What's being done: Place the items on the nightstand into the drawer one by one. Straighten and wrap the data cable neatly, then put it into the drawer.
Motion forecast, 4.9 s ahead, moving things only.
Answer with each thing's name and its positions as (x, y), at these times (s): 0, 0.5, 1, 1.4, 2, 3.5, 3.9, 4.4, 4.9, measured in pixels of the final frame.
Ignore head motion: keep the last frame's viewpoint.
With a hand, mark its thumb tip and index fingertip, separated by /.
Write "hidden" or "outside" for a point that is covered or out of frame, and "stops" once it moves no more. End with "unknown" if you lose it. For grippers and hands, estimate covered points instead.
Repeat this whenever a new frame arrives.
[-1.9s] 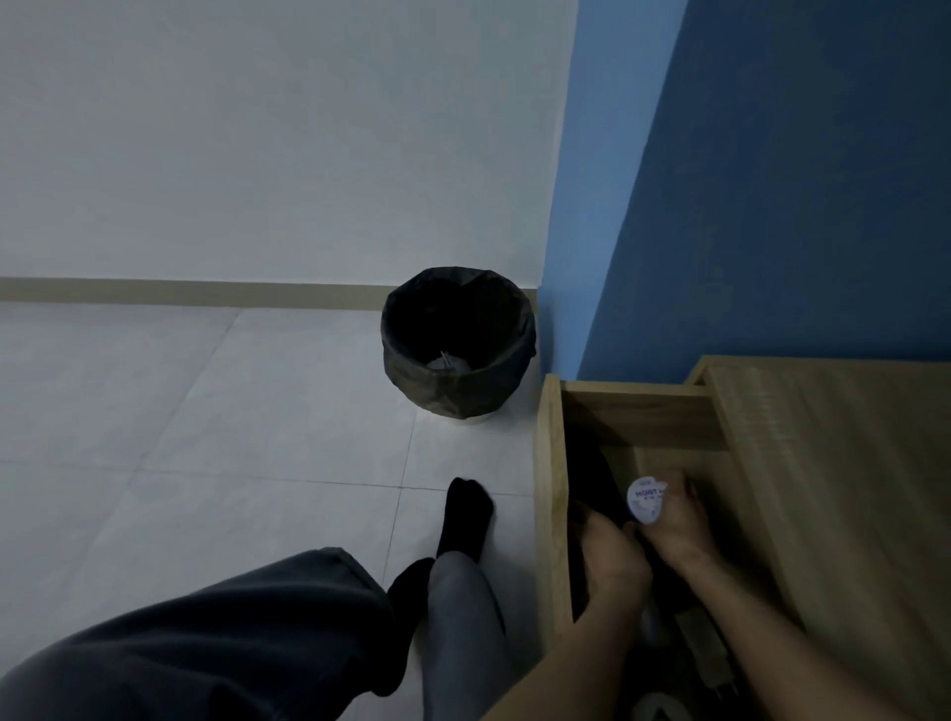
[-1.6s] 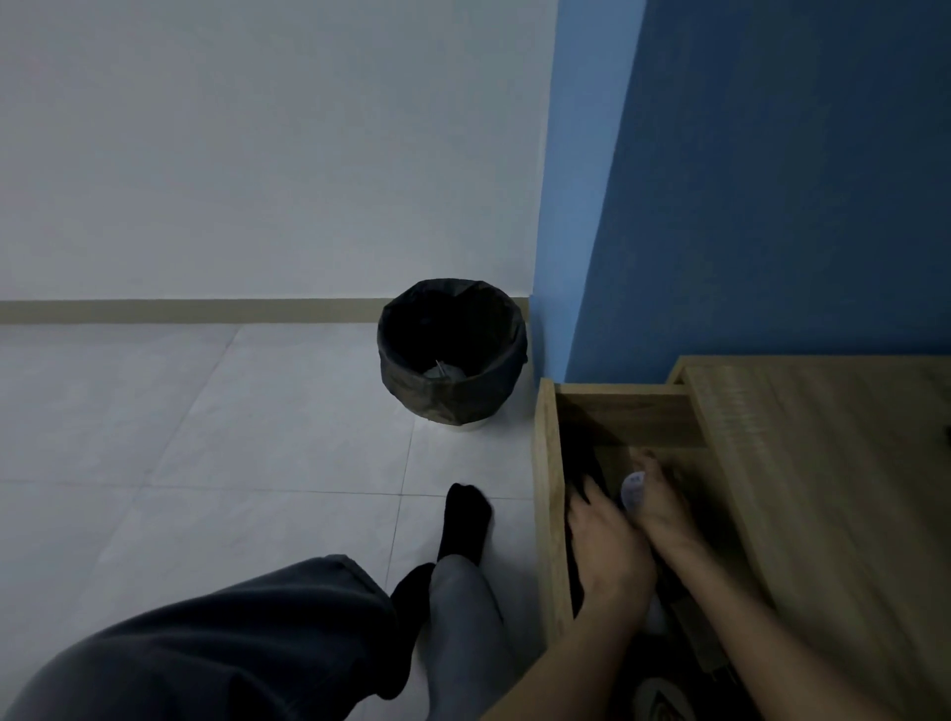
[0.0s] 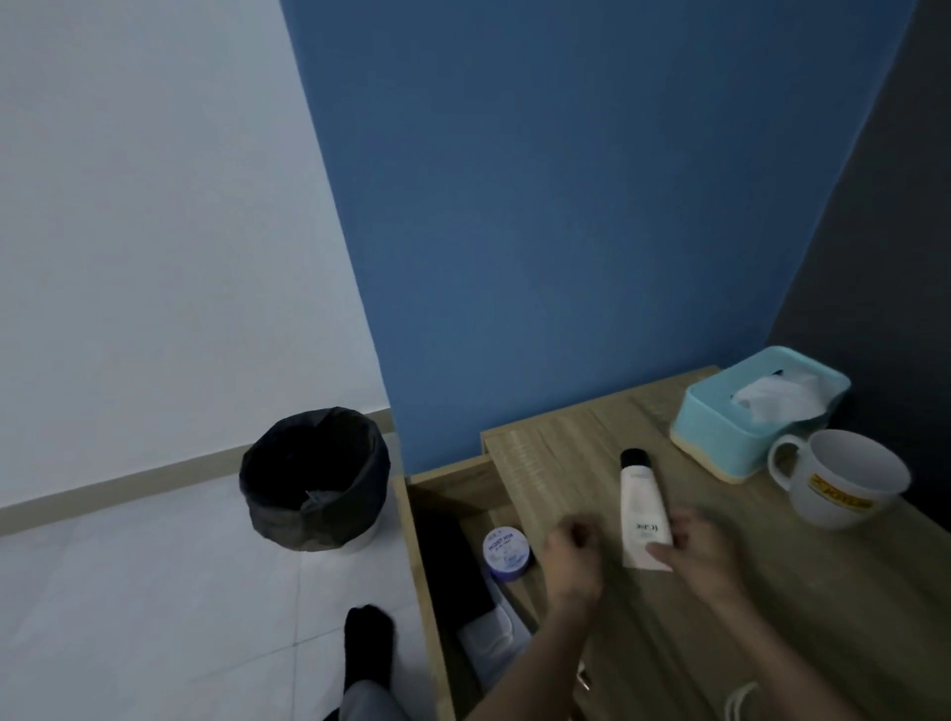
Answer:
white tube with black cap: (643, 513) (535, 616) (510, 669) (488, 714) outside outside hidden hidden hidden
white data cable: (739, 703) (739, 703) (739, 703) (739, 703) (739, 703) (735, 706) (719, 617) (340, 514) hidden
left hand: (592, 531)/(595, 516) (504, 599)/(491, 587) unknown
right hand: (647, 553)/(657, 529) (562, 625)/(562, 603) (535, 702)/(517, 715) unknown

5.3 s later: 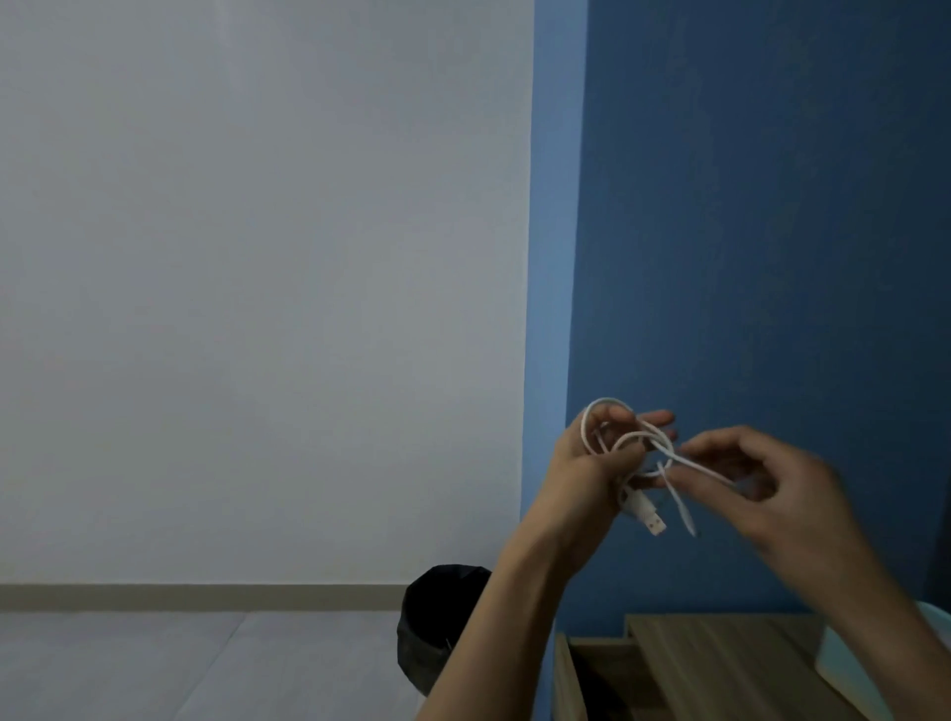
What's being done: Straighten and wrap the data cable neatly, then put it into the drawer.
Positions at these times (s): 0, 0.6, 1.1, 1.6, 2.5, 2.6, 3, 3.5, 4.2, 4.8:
white data cable: (646, 458) (647, 454) (658, 460) (663, 448) (634, 484) (632, 481) (645, 463) (662, 444) (591, 516) (588, 441)
left hand: (648, 453)/(639, 427) (608, 423)/(618, 415) (630, 445)/(630, 428) (601, 434)/(617, 424) (611, 389)/(609, 413) (607, 381)/(612, 409) (620, 367)/(619, 397) (510, 343)/(529, 379) (494, 322)/(518, 347) (527, 295)/(520, 355)
right hand: (674, 466)/(681, 452) (778, 434)/(726, 428) (661, 430)/(658, 422) (665, 418)/(669, 432) (667, 470)/(639, 427) (644, 484)/(631, 442) (694, 471)/(630, 457) (724, 470)/(685, 435) (716, 410)/(707, 444) (664, 411)/(618, 475)

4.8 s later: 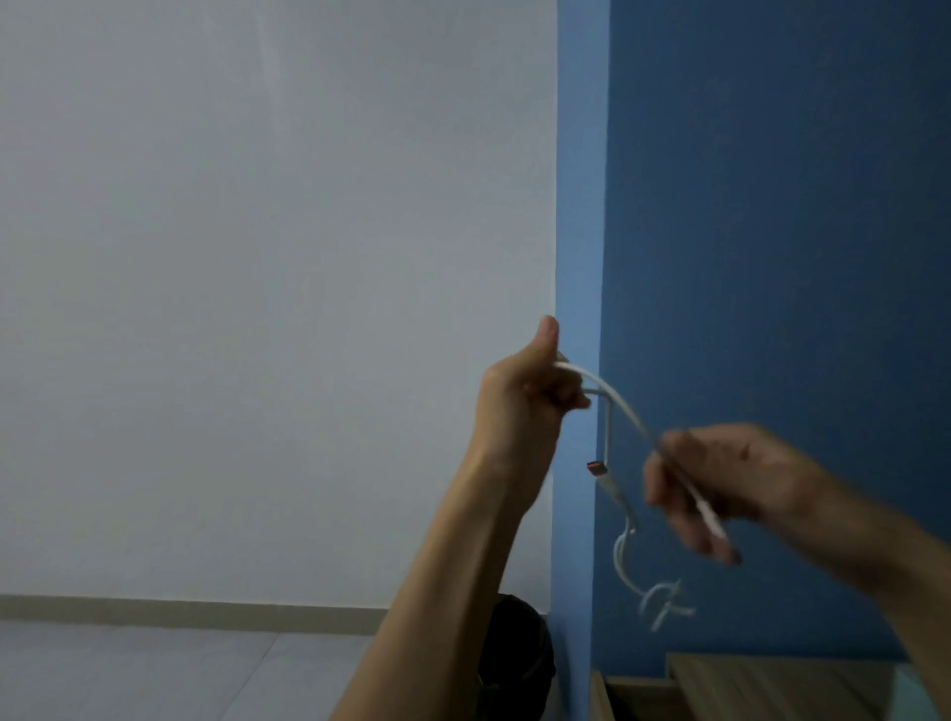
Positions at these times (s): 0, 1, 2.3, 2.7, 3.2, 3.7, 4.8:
white data cable: (617, 468) (589, 497) (671, 508) (652, 494) (682, 548) (751, 353) (644, 409)
left hand: (553, 321)/(546, 381) (524, 393)/(528, 330) (409, 322)/(459, 326) (372, 285)/(419, 306) (644, 321)/(665, 345) (565, 420)/(577, 363) (685, 463)/(766, 357)
right hand: (696, 439)/(650, 503) (627, 476)/(607, 443) (766, 625)/(801, 639) (884, 643)/(883, 674) (624, 420)/(609, 438) (746, 328)/(685, 359) (657, 276)/(645, 331)

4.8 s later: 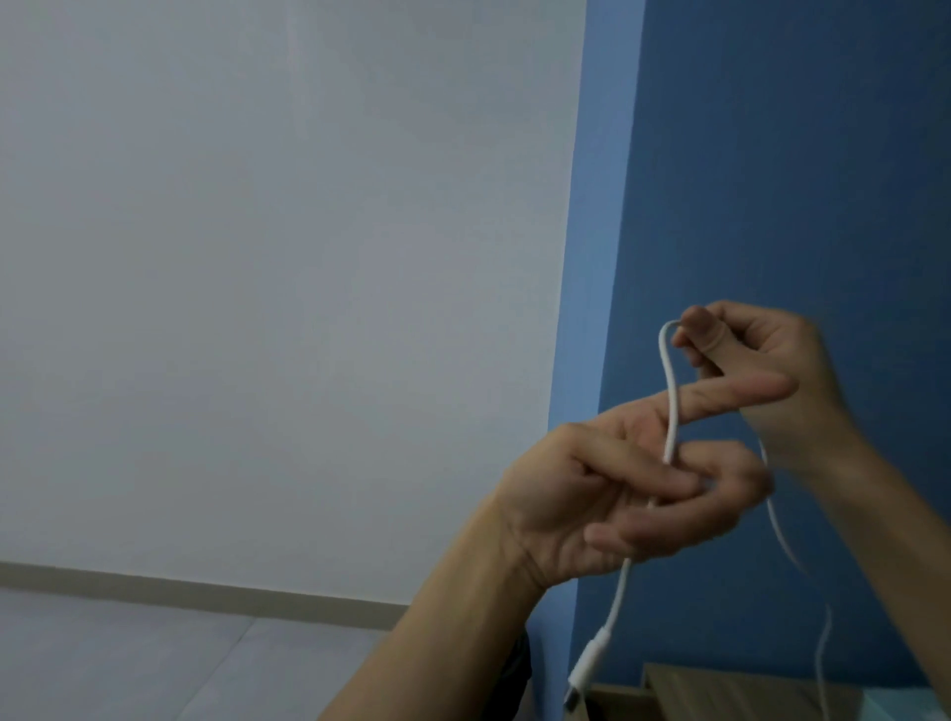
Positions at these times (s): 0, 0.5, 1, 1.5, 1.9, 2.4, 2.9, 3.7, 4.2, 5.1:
white data cable: (672, 424) (676, 417) (599, 413) (600, 429) (604, 438) (643, 468) (678, 452) (601, 424) (674, 508) (584, 427)
left hand: (718, 478)/(802, 384) (698, 510)/(832, 438) (651, 368)/(702, 332) (634, 376)/(671, 323) (618, 423)/(693, 332) (626, 509)/(711, 495) (697, 380)/(747, 480) (627, 370)/(673, 337) (699, 488)/(739, 524) (601, 381)/(635, 344)
right hand: (691, 297)/(673, 348) (654, 350)/(636, 372) (612, 468)/(579, 463) (612, 494)/(661, 563) (603, 495)/(691, 590) (676, 494)/(722, 500) (686, 381)/(693, 388) (614, 505)/(588, 525) (688, 492)/(704, 483) (590, 545)/(582, 583)

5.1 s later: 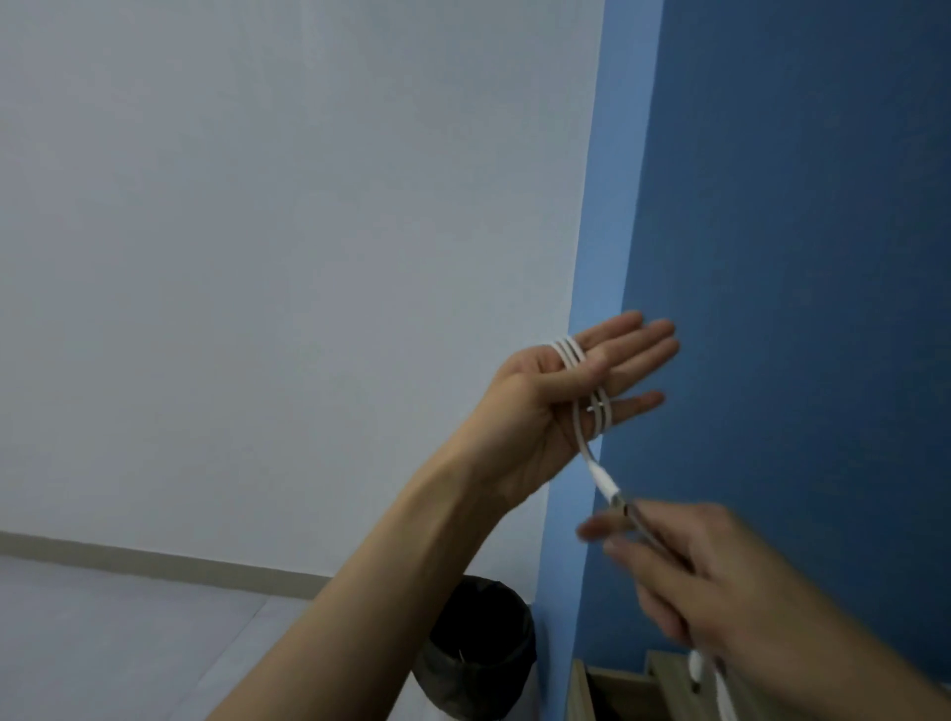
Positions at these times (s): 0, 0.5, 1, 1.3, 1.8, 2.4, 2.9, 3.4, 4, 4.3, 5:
white data cable: (590, 409) (630, 466) (657, 466) (607, 406) (552, 414) (608, 455) (631, 491) (539, 417) (590, 455) stops
left hand: (608, 365)/(643, 329) (672, 452)/(706, 500) (708, 491)/(809, 468) (641, 420)/(696, 337) (578, 425)/(624, 375) (629, 478)/(669, 521) (657, 547)/(746, 520) (575, 431)/(610, 381) (617, 485)/(664, 497) (631, 478)/(672, 484) (634, 447)/(657, 500)
right hand: (592, 522)/(583, 558) (681, 394)/(680, 417) (650, 424)/(648, 442) (602, 490)/(605, 494) (592, 558)/(656, 616) (689, 371)/(691, 403) (645, 355)/(648, 383) (570, 553)/(544, 556) (678, 400)/(645, 425) (613, 412)/(578, 422) (638, 429)/(592, 435)

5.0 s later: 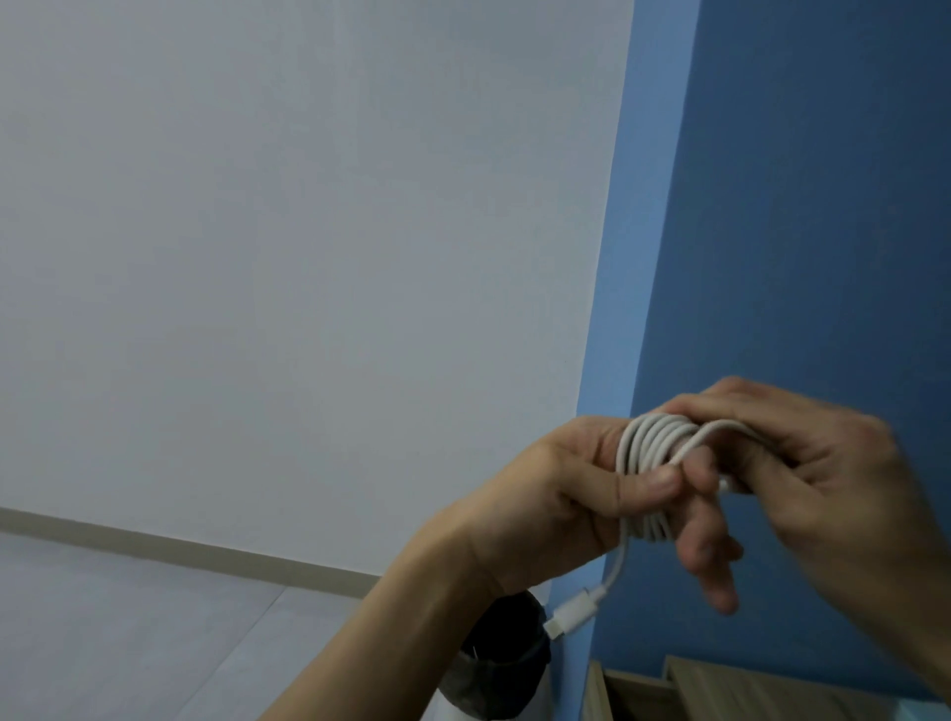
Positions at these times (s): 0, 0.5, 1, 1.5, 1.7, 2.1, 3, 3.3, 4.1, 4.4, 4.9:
white data cable: (651, 453) (627, 459) (657, 475) (672, 475) (670, 476) (679, 462) (654, 464) (645, 451) (638, 472) (644, 486) (650, 484)
left hand: (690, 442)/(716, 495) (626, 408)/(659, 516) (662, 400)/(679, 456) (666, 415)/(673, 444) (668, 420)/(684, 441) (587, 441)/(640, 474) (658, 442)/(648, 441) (642, 426)/(631, 439) (634, 433)/(625, 449) (639, 470)/(650, 464) (647, 464)/(657, 449)
right hand: (697, 425)/(650, 430) (685, 424)/(628, 413) (695, 420)/(649, 413) (672, 450)/(619, 448) (672, 444)/(663, 487) (697, 429)/(703, 486) (679, 448)/(684, 508) (667, 448)/(657, 494) (620, 477)/(619, 514) (656, 515)/(629, 520) (679, 470)/(614, 493)

